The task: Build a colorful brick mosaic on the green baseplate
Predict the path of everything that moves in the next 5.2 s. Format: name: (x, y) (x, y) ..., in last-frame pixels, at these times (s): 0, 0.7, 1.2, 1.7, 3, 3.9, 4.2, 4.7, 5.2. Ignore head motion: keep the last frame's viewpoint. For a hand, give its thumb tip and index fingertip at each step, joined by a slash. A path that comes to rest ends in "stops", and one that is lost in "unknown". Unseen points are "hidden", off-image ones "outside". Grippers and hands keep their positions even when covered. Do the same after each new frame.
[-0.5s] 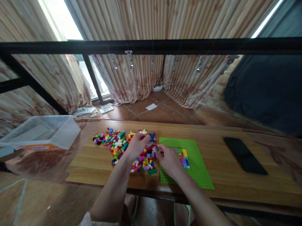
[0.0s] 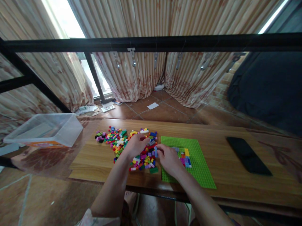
dark green brick: (154, 170) (154, 170) (156, 168) (184, 152) (181, 153) (181, 153) (181, 153) hidden hidden
small orange brick: hidden hidden hidden (167, 148) hidden (176, 152) (175, 151) hidden hidden
left hand: (150, 139)/(147, 146) (151, 141)/(150, 143) (156, 142)/(150, 147) (169, 151)/(170, 148) (180, 162)/(179, 160) (171, 154)/(176, 153) (171, 153)/(175, 152) (173, 152)/(175, 151) (172, 151)/(173, 152)
right hand: (159, 151)/(154, 148) (156, 169)/(154, 166) (158, 173)/(153, 169) (185, 154)/(181, 152) (183, 149)/(185, 145) (183, 150)/(184, 147) (183, 149)/(184, 146) (179, 149)/(182, 145) (179, 150)/(182, 145)

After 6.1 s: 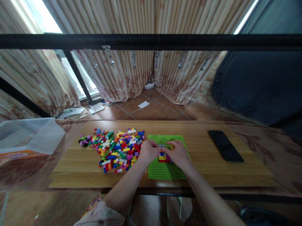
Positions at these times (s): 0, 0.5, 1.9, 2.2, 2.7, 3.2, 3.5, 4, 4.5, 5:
long red brick: hidden hidden (134, 147) (135, 141) (146, 144) (165, 150) (177, 152) (174, 154) (175, 154) (168, 153)
left hand: (159, 149)/(159, 149) (144, 133)/(145, 138) (125, 131)/(127, 134) (130, 132)/(131, 134) (148, 142)/(148, 141) (166, 152)/(170, 150) (163, 149)/(168, 145) (163, 155)/(167, 157) (162, 155)/(166, 157) (158, 149)/(161, 146)
right hand: (164, 147)/(167, 144) (172, 138)/(171, 136) (135, 148)/(133, 146) (137, 144)/(136, 139) (148, 146)/(146, 142) (164, 155)/(164, 149) (176, 157)/(176, 152) (174, 159)/(175, 153) (176, 157)/(174, 155) (170, 154)/(167, 154)

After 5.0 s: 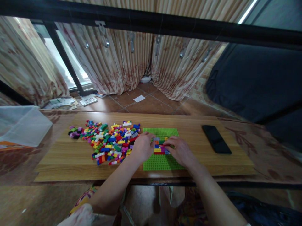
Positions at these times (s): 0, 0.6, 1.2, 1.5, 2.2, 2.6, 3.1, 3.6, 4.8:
left hand: (154, 142)/(156, 139) (158, 142)/(159, 138) (156, 144)/(158, 138) (158, 144)/(158, 138) (159, 142)/(158, 139) (149, 131)/(151, 128) (127, 122)/(130, 122) (126, 124)/(129, 123) (126, 126)/(129, 126)
right hand: (165, 147)/(162, 147) (171, 142)/(170, 141) (167, 143)/(167, 143) (167, 143)/(168, 143) (167, 143)/(168, 143) (178, 128)/(177, 133) (147, 140)/(145, 141) (139, 140)/(137, 139) (137, 142)/(137, 145)

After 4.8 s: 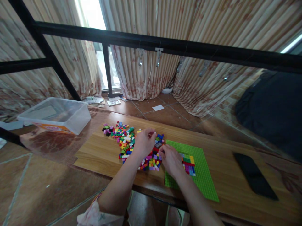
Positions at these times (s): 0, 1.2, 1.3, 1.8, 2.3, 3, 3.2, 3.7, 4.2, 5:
red brick: (159, 153) (182, 146) (185, 149) (190, 164) stops
left hand: (156, 134)/(157, 134) (184, 150)/(183, 153) (186, 152)/(186, 155) (179, 153)/(180, 151) (182, 159)/(184, 153) (183, 160)/(183, 152) (183, 160)/(183, 153) (184, 161)/(184, 154) (185, 159)/(184, 155) (185, 162)/(182, 153)
right hand: (161, 152)/(160, 155) (186, 151)/(183, 150) (189, 154)/(186, 152) (195, 166)/(192, 166) (192, 166)/(193, 167) stops

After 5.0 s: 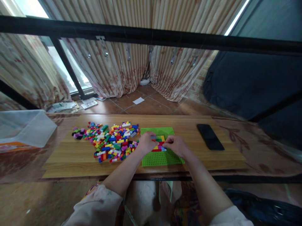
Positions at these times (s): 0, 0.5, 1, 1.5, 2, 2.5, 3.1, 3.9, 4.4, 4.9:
long light blue brick: hidden hidden hidden hidden hidden hidden (139, 144) (139, 145) (159, 130) (162, 137)
left hand: (157, 144)/(155, 137) (157, 144)/(156, 137) (157, 144)/(156, 138) (157, 144)/(156, 137) (156, 143)/(155, 136) (156, 143)/(155, 137) (135, 127)/(137, 123) (126, 125)/(127, 122) (135, 129)/(138, 129) (148, 138)/(152, 138)
right hand: (163, 146)/(165, 146) (166, 140)/(167, 144) (162, 143)/(165, 144) (162, 143)/(165, 146) (162, 143)/(165, 146) (161, 141)/(165, 145) (155, 132)/(155, 138) (140, 150)/(135, 142) (156, 135)/(158, 127) (162, 139)/(159, 136)

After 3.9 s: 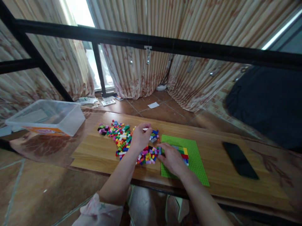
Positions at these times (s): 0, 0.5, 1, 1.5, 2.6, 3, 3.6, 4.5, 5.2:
long light blue brick: (160, 151) (185, 140) (188, 148) (181, 151) (177, 158) stops
left hand: (151, 129)/(152, 126) (160, 134)/(162, 134) (172, 146)/(174, 146) (178, 150)/(180, 151) (173, 156)/(177, 151) (169, 155)/(174, 150) (172, 155)/(172, 151) (166, 142)/(166, 139) (153, 131)/(153, 129)
right hand: (160, 156)/(156, 147) (182, 144)/(183, 136) (187, 150)/(183, 146) (181, 153)/(175, 147) (180, 156)/(184, 148) (180, 156)/(184, 149) (179, 157)/(184, 150) (195, 142)/(193, 145) (161, 155)/(155, 151)

